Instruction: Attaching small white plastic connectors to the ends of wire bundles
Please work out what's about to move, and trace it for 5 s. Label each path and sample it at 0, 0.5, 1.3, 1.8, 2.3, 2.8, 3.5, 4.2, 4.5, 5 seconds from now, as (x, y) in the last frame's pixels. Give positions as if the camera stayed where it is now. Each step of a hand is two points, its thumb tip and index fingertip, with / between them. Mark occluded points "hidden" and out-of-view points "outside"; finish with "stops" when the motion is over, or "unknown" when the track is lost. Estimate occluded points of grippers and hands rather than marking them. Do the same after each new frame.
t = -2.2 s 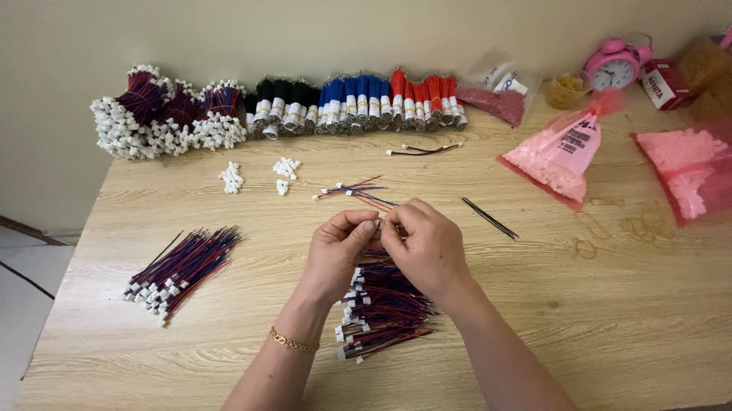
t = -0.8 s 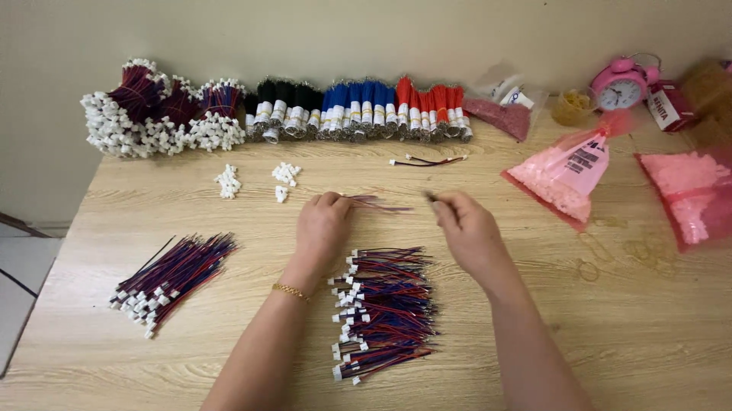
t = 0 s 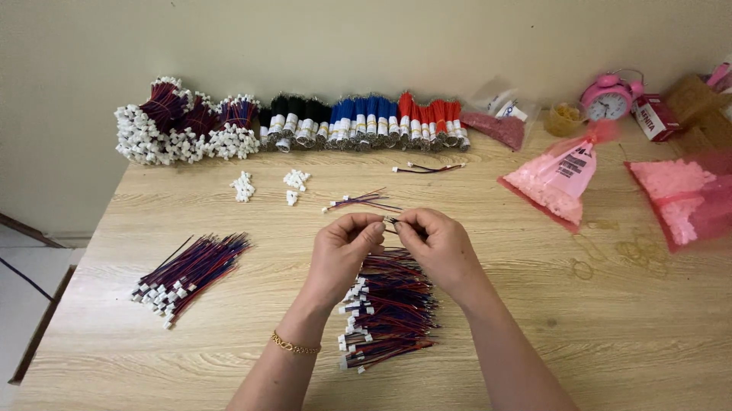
small bunch of black wires: (406, 226) (408, 232) (407, 228) (406, 226) (400, 226) (414, 212) (398, 224) (409, 225) stops
short wire harness with white connector: (389, 228) (390, 232) (387, 229) (388, 231) (387, 236) (385, 244) (385, 244) hidden hidden hidden
short wire harness with white connector: (356, 202) (356, 202) (356, 202) (356, 202) (356, 202) (356, 201) (371, 217) (391, 227) stops
left hand: (382, 227)/(382, 222) (381, 227)/(382, 226) (369, 229)/(372, 216) (374, 231)/(375, 219) (376, 234)/(378, 225) (332, 212)/(319, 198) (358, 220)/(357, 209) (369, 227)/(372, 218) (372, 229)/(375, 219) (373, 232)/(377, 219)
right hand: (398, 226)/(394, 228) (393, 231)/(391, 232) (392, 229)/(395, 231) (393, 225)/(396, 230) (388, 228)/(389, 228) (411, 210)/(408, 214) (392, 225)/(389, 227) (393, 226)/(394, 226) stops

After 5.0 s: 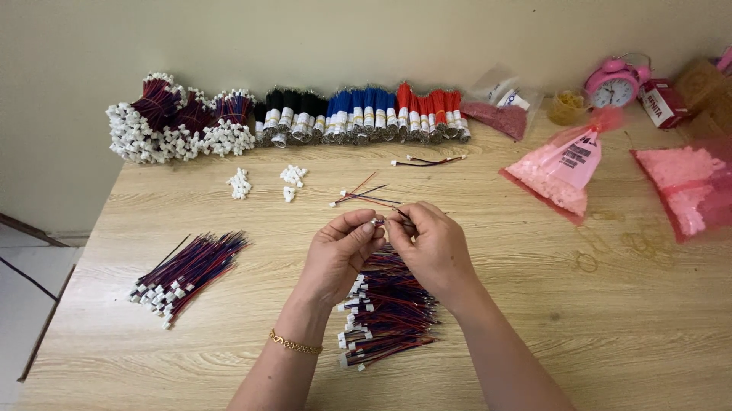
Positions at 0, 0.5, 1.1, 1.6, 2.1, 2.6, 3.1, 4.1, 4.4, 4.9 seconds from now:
short wire harness with white connector: (358, 193) (358, 193) (358, 193) (358, 193) (358, 189) (356, 191) (379, 225) (381, 230) stops
left hand: (370, 228)/(374, 215) (375, 231)/(378, 220) (373, 230)/(376, 219) (374, 230)/(376, 219) (339, 209)/(332, 192) (336, 205)/(333, 201) (375, 226)/(376, 221) (363, 220)/(374, 218) (364, 219)/(376, 219) (374, 226)/(382, 227)

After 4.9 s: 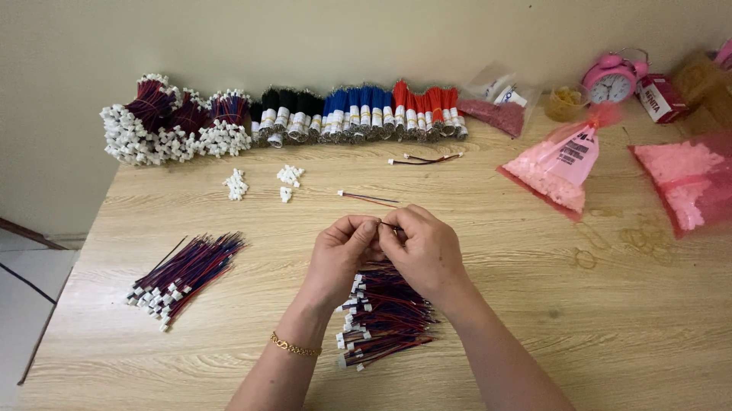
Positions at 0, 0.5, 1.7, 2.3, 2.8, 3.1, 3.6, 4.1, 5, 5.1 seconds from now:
large pile of red, blue and black wires with white connectors: (387, 311) (387, 311) (387, 311) (387, 311) (387, 311) (387, 311) (387, 311) (383, 285) (370, 247) (371, 246)
small bunch of black wires: (395, 228) (408, 203) (395, 227) hidden hidden hidden hidden hidden hidden hidden
short wire harness with white connector: (368, 198) (369, 196) (378, 226) (381, 226) (381, 226) (388, 220) (393, 227) hidden hidden hidden
left hand: (371, 225)/(379, 226) (343, 204)/(337, 195) (363, 221)/(371, 214) (368, 220)/(375, 214) (375, 224)/(380, 220) (361, 213)/(369, 211) (356, 233)/(355, 220) (373, 353)/(381, 307) (387, 247)/(350, 220) (386, 250)/(354, 215)
right hand: (381, 225)/(385, 230) (401, 205)/(399, 211) (387, 222)/(386, 228) (388, 223)/(392, 234) (386, 223)/(388, 230) (401, 202)/(397, 207) (406, 221)/(406, 214) (383, 253)/(382, 235) (387, 276)/(390, 250) (387, 278)/(389, 250)

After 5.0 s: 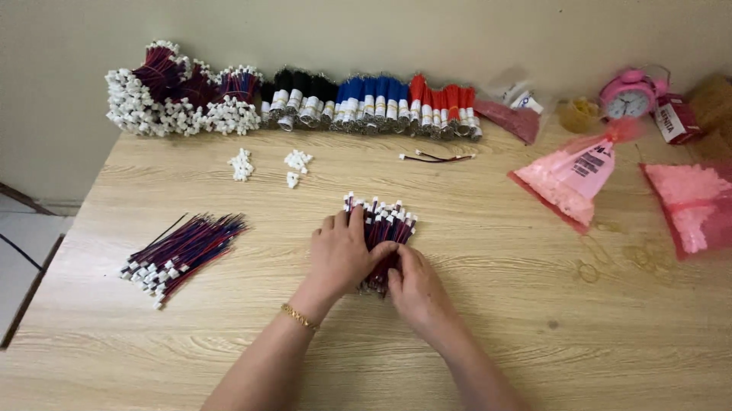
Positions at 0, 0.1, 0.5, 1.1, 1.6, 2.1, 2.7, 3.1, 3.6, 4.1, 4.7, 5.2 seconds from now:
large pile of red, blue and black wires with white connectors: (377, 242) (379, 240) (383, 234) (393, 219) (392, 219) (376, 218) (382, 222) stops
small heap of white plastic connectors: (297, 164) (297, 164) (297, 164) (297, 164) (297, 164) (297, 164) (297, 164) (297, 164) (297, 164) (296, 150) (294, 134) (300, 150)
left hand: (394, 243)/(357, 212) (392, 246)/(362, 207) (404, 260)/(363, 200) (387, 256)/(382, 202) (398, 259)/(385, 199) (407, 262)/(398, 196) (417, 268)/(392, 196) (418, 268)/(396, 195) (413, 267)/(397, 192) (327, 178)/(293, 147) (311, 132)/(284, 119) (255, 156)/(264, 163)
right hand: (391, 272)/(395, 246) (391, 275)/(395, 247) (430, 238)/(429, 225) (420, 218)/(427, 205) (423, 202)/(430, 194) (402, 206)/(408, 193) (431, 191)/(420, 179) (415, 192)/(413, 181) (413, 199)/(412, 186) (425, 196)/(418, 185) stops

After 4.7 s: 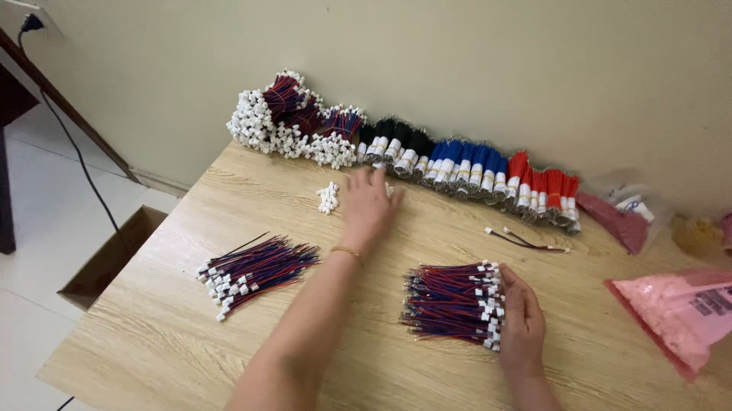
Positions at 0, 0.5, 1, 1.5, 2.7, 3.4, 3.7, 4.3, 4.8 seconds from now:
large pile of red, blue and black wires with white connectors: (454, 304) (454, 304) (451, 307) (463, 279) (480, 283) stops
small heap of white plastic connectors: (385, 183) (387, 198) stops
short wire harness with white connector: hidden hidden hidden hidden (470, 312) (508, 369) (509, 374) (503, 364) (513, 357)
left hand: (406, 188)/(382, 168) (345, 196)/(350, 204) (376, 263)/(384, 251) (377, 269)/(387, 257) (406, 279)/(408, 257) (507, 373)/(516, 371) (513, 380)/(518, 366) (511, 377)/(522, 370) (465, 357)/(472, 356)
right hand: (515, 288)/(503, 272) (509, 289)/(501, 275) (461, 295)/(468, 279) (432, 292)/(446, 268) (509, 316)/(519, 310) (525, 378)/(527, 358) (528, 380)/(522, 365) (521, 361)/(509, 356) (573, 360)/(558, 358)

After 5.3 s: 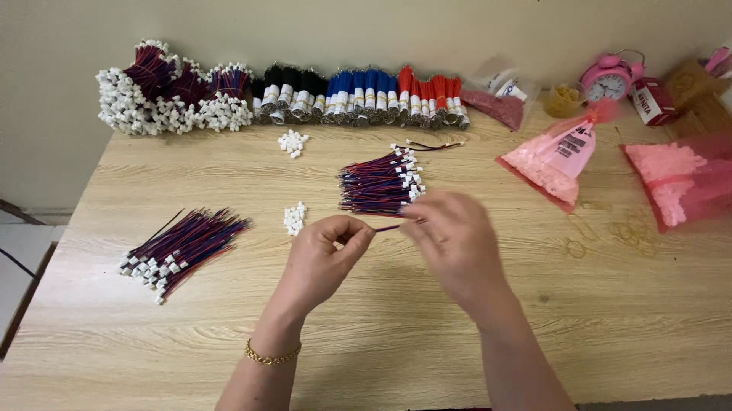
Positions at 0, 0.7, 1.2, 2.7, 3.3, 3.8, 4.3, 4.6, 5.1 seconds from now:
short wire harness with white connector: (393, 227) (384, 228) (387, 228) (383, 229) (386, 232) (379, 245) (386, 247) stops
single white plastic connector: hidden hidden hidden hidden (316, 230) (364, 243) stops
left hand: (369, 232)/(373, 236) (367, 229)/(371, 225) (369, 229)/(372, 231) (312, 209)/(302, 196) (335, 226)/(332, 219) (365, 246)/(360, 234) stops
right hand: (402, 222)/(401, 213) (392, 235)/(389, 236) (394, 232)/(389, 235) (384, 235)/(383, 237) (384, 238)/(382, 239) (379, 249)/(382, 251) (382, 248)/(388, 252) stops

